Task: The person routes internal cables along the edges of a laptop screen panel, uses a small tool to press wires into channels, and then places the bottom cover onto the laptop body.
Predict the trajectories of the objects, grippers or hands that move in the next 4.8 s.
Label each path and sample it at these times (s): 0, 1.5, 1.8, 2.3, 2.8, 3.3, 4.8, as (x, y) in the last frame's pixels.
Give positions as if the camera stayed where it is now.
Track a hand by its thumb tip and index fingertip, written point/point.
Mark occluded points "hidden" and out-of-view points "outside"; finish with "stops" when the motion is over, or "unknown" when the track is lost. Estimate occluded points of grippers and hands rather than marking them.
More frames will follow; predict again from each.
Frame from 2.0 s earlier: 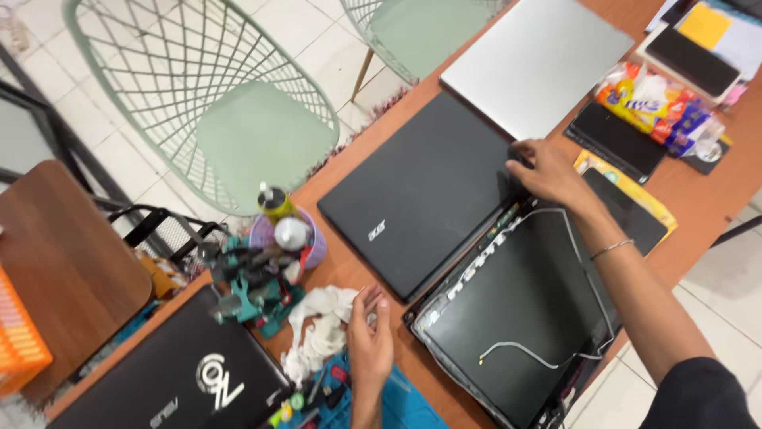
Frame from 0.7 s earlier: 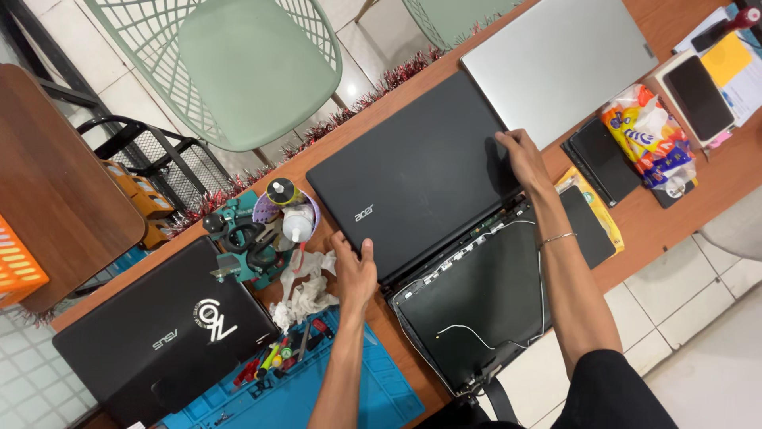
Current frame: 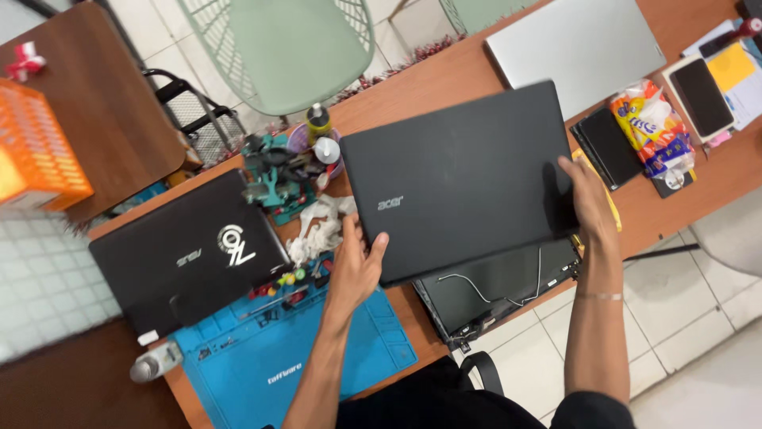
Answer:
black Acer laptop: (458, 181) (331, 404) (316, 404) (314, 377) (318, 361) (311, 355) (304, 350)
left hand: (383, 234)/(369, 210) outside outside (258, 410)/(235, 401) (258, 404)/(246, 391) (259, 391)/(244, 380) (248, 397)/(244, 383)
right hand: (563, 159)/(574, 153) (401, 309)/(392, 285) (394, 359)/(369, 330) (378, 373)/(364, 314) (370, 350)/(364, 304) (356, 330)/(362, 297) (346, 322)/(355, 291)

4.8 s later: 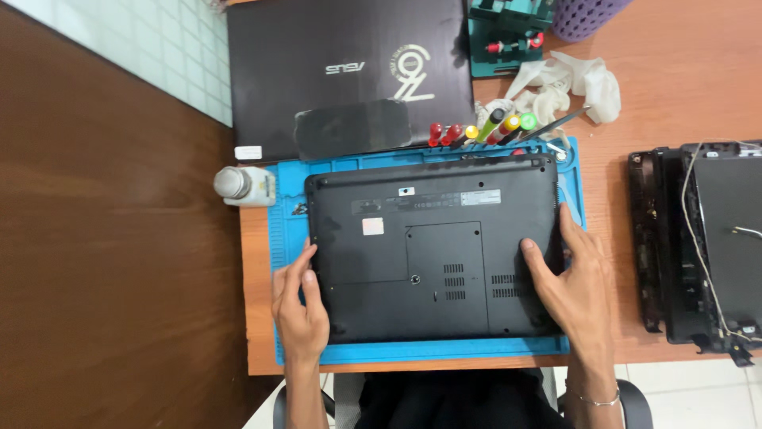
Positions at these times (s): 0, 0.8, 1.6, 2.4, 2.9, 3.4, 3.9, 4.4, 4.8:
left hand: (308, 272)/(312, 248) (395, 256)/(388, 224) (417, 242)/(393, 199) (421, 243)/(389, 199) (424, 225)/(381, 195) (423, 222)/(383, 191) (426, 228)/(384, 192) (426, 227)/(376, 186) (428, 225)/(376, 186)
right hand: (525, 246)/(567, 207) (490, 254)/(495, 207) (471, 234)/(460, 202) (471, 232)/(458, 201) (470, 233)/(457, 202) (472, 234)/(459, 200) (492, 230)/(459, 197) (499, 233)/(461, 197) (498, 232)/(461, 197)

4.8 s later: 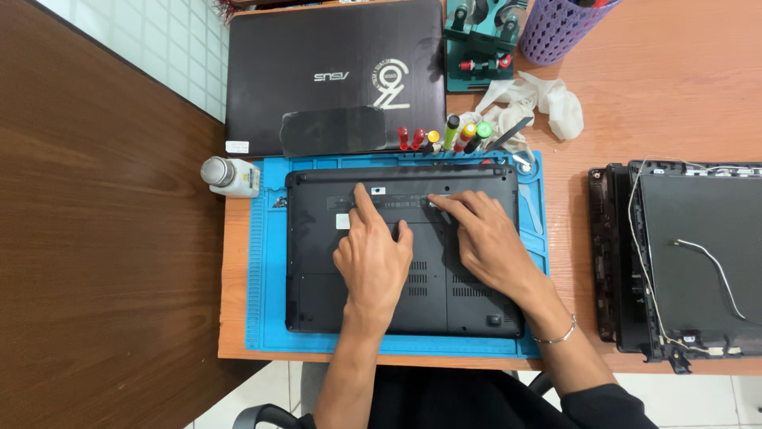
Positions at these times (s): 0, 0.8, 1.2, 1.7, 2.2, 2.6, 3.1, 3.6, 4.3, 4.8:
left hand: (404, 224)/(355, 186) (402, 224)/(364, 183) (403, 220)/(363, 185) (402, 222)/(364, 190) (401, 221)/(363, 188) (401, 221)/(361, 186) (372, 217)/(353, 184) (371, 222)/(353, 182) (370, 221)/(352, 183) (361, 217)/(347, 179)

